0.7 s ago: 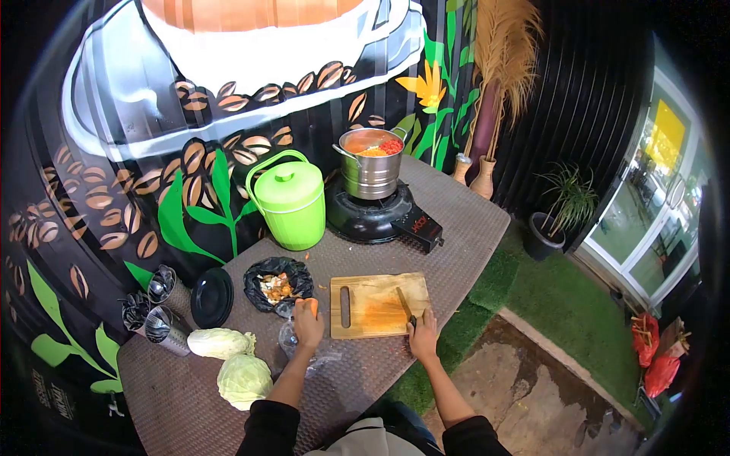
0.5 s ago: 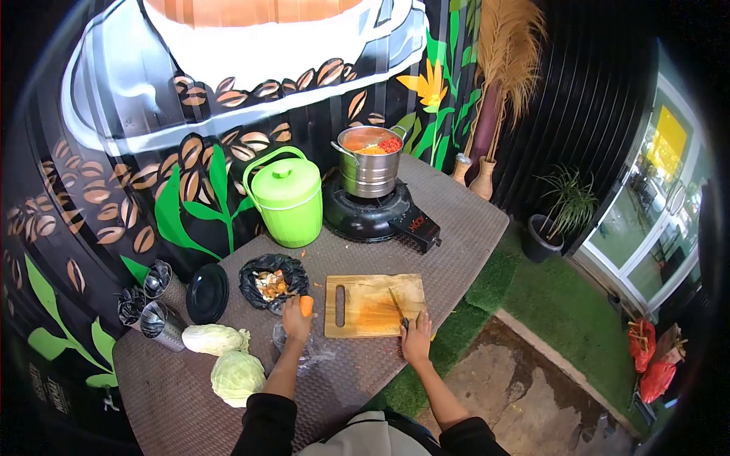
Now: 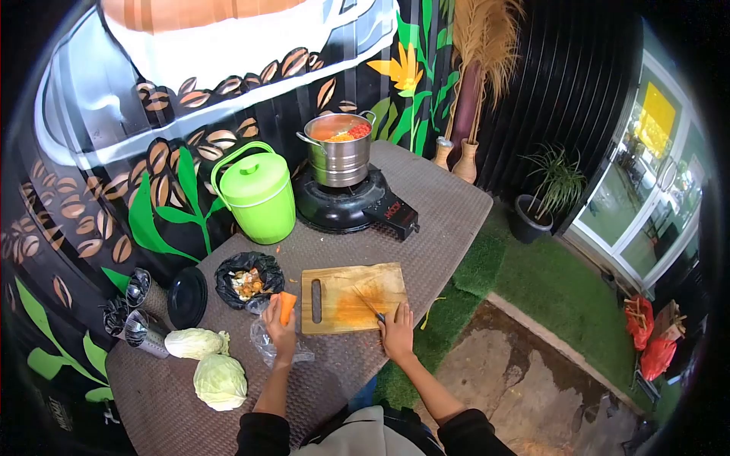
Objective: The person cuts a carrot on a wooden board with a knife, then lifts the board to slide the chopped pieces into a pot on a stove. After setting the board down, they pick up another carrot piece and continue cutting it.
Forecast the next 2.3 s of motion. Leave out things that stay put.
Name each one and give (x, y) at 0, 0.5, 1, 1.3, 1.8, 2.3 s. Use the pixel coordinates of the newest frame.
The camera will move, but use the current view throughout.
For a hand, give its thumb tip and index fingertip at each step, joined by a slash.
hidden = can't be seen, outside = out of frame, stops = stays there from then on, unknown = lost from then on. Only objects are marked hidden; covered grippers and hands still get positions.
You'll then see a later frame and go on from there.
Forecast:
short thick carrot piece: (286, 308) (366, 309) stops
black-handled kitchen knife: (372, 309) (392, 299) (382, 301) (380, 299) stops
left hand: (292, 312)/(282, 297) (372, 314)/(369, 298) stops
right hand: (381, 322)/(390, 314) (396, 323)/(399, 322) (389, 323)/(397, 326) (389, 322)/(397, 326) (382, 316)/(392, 318) (381, 321)/(388, 325)

